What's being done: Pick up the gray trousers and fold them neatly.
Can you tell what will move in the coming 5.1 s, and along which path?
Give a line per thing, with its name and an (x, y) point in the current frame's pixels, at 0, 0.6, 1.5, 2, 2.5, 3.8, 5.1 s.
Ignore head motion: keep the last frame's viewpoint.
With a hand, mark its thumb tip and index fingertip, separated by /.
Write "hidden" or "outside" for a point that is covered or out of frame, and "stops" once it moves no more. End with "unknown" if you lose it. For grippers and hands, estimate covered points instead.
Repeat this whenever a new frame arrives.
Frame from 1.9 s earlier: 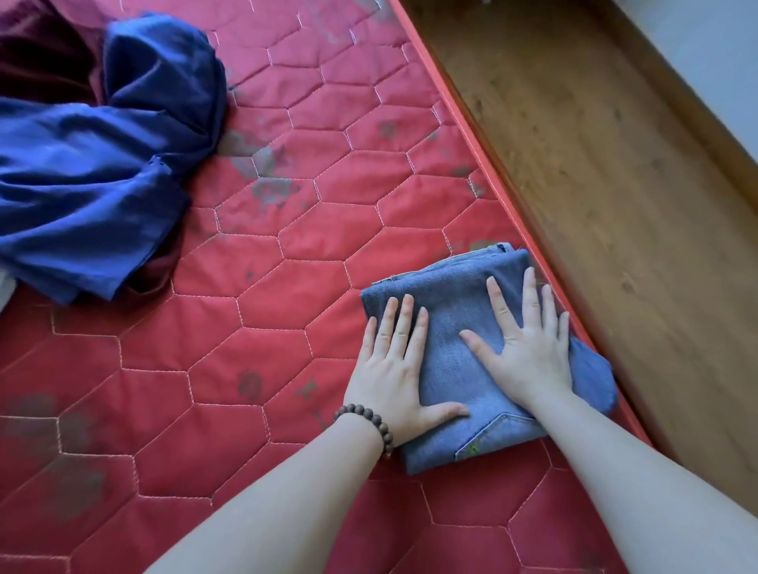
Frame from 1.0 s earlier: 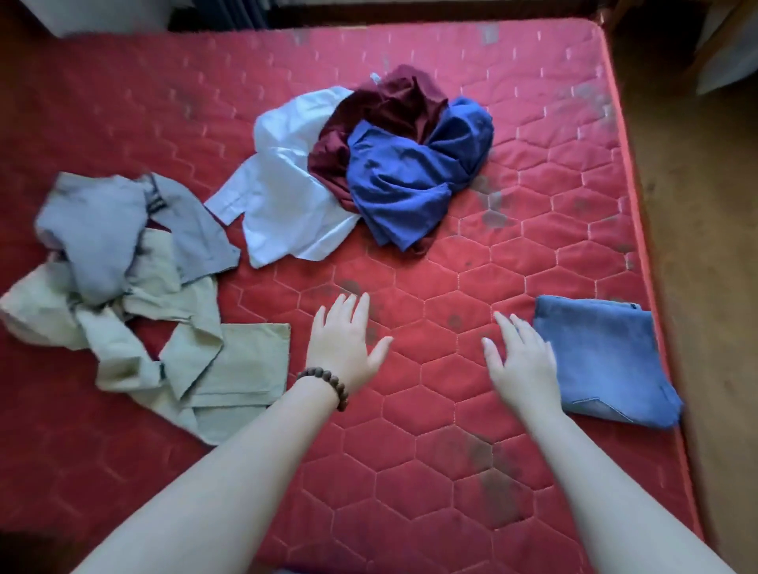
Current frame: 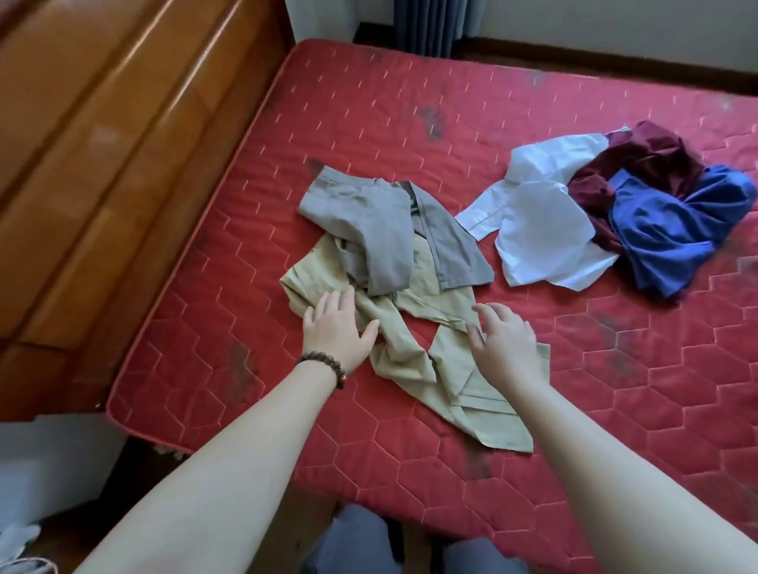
gray trousers: (385, 231) (385, 231) (398, 238) (359, 198) (468, 163) (528, 37) (493, 30)
left hand: (374, 317)/(346, 283) (376, 265)/(345, 241) (370, 236)/(371, 230) (311, 114)/(334, 81) outside unknown
right hand: (471, 324)/(474, 310) (389, 247)/(405, 252) (361, 269)/(359, 262) (444, 73)/(404, 59) unknown

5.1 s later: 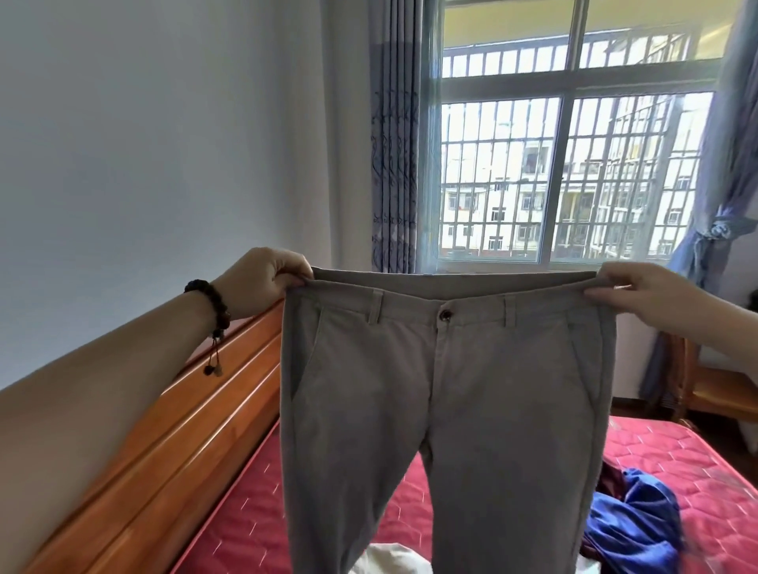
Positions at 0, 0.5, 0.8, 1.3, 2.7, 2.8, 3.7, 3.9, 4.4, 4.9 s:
gray trousers: (444, 420) (439, 434) (451, 430) (501, 489) outside outside outside outside hidden hidden
left hand: (297, 277)/(313, 282) (308, 294)/(328, 295) (409, 263)/(420, 262) (539, 296)/(511, 266) (624, 215)/(618, 169) (585, 216)/(559, 189) (725, 159)/(695, 153) (717, 173)/(704, 168) outside outside
right hand: (583, 294)/(597, 300) (599, 272)/(605, 273) (495, 246)/(517, 252) (512, 250)/(524, 257) outside outside outside outside outside outside

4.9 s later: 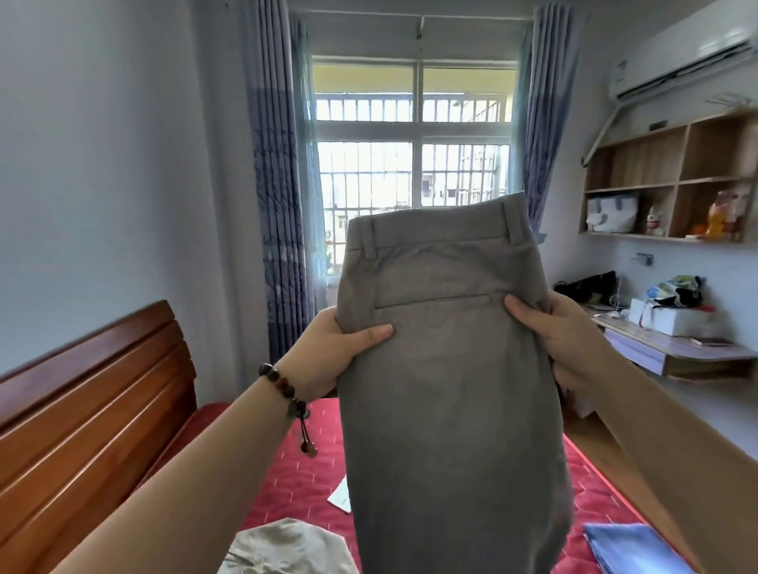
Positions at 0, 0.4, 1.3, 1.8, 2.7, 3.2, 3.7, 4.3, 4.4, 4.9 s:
gray trousers: (452, 396) (545, 459) outside outside outside outside outside stops
left hand: (388, 330)/(391, 316) (480, 382)/(469, 354) (575, 479)/(571, 472) (533, 451)/(529, 456) (501, 486)/(498, 487) (504, 497)/(499, 499) (524, 509)/(517, 494) (527, 510)/(514, 489) (527, 511)/(515, 489) outside/(534, 573)
right hand: (502, 297)/(496, 296) (654, 345)/(659, 334) (728, 482)/(728, 479) (625, 456)/(623, 450) (553, 489)/(554, 487) (547, 503)/(549, 497) (529, 510)/(526, 493) (518, 492)/(518, 479) (524, 502)/(525, 488) outside

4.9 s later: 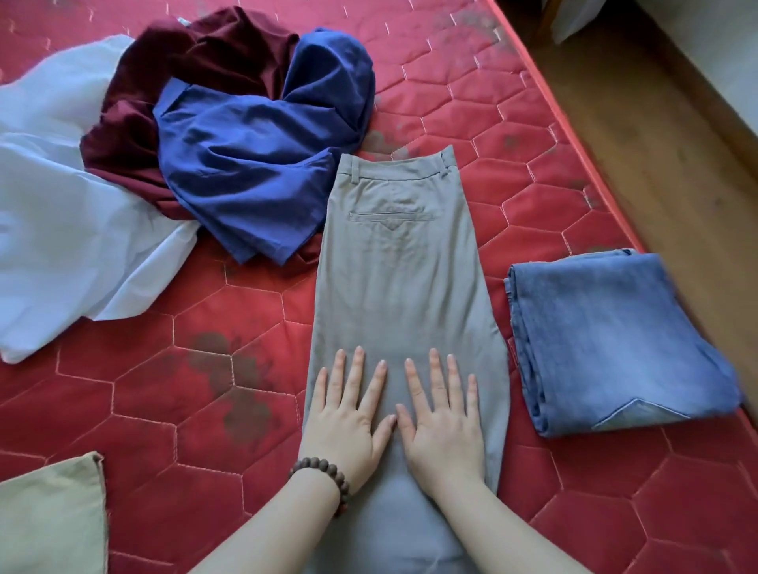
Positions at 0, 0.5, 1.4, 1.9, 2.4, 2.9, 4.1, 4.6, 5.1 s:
gray trousers: (406, 355) (406, 355) (406, 355) (406, 355) outside outside outside outside hidden
left hand: (389, 415)/(375, 369) (386, 530)/(378, 466) outside outside outside outside outside outside unknown
right hand: (404, 407)/(415, 369) (406, 516)/(405, 459) outside outside outside outside outside outside unknown

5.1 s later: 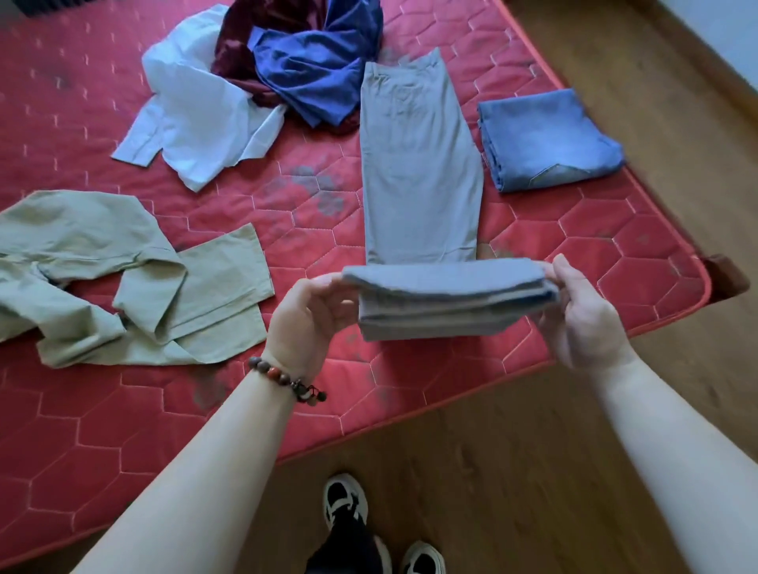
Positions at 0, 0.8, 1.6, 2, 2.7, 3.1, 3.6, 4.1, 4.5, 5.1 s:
gray trousers: (423, 219) (425, 224) (424, 222) (425, 219) (423, 206) (421, 209) (424, 184) (424, 198) (421, 189) (423, 188)
left hand: (330, 285)/(372, 282) (387, 282)/(384, 283) (382, 285)/(383, 278) (375, 202)/(376, 169) (380, 213)/(374, 219) (383, 196)/(381, 190) (378, 84)/(373, 69) (374, 140)/(374, 141) (378, 174)/(376, 188) (381, 237)/(379, 255)
right hand: (553, 255)/(504, 262) (460, 278)/(459, 278) (444, 285)/(444, 284) (448, 217)/(448, 205) (449, 218)/(448, 226) (442, 194)/(442, 199) (442, 69)/(441, 60) (443, 126)/(440, 116) (439, 151)/(443, 161) (460, 239)/(471, 248)

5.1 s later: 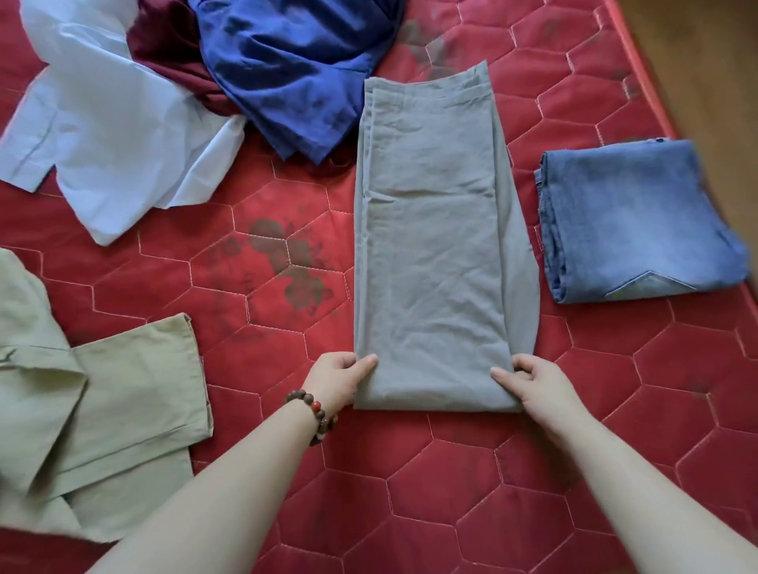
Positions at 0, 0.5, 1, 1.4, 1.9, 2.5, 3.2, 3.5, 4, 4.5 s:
left hand: (374, 357)/(369, 381) (424, 357)/(417, 313) (428, 253)/(424, 214) (420, 163)/(418, 125) (417, 166)/(405, 125) (419, 119)/(412, 87) (435, 258)/(420, 209) (425, 322)/(409, 260) (390, 386)/(381, 341) (336, 308)/(379, 285)
right hand: (489, 372)/(503, 384) (451, 353)/(448, 315) (438, 258)/(438, 224) (425, 160)/(430, 124) (484, 84)/(487, 51) (438, 144)/(438, 119) (441, 234)/(444, 199) (459, 297)/(472, 254) (474, 367)/(481, 322) (538, 310)/(498, 287)

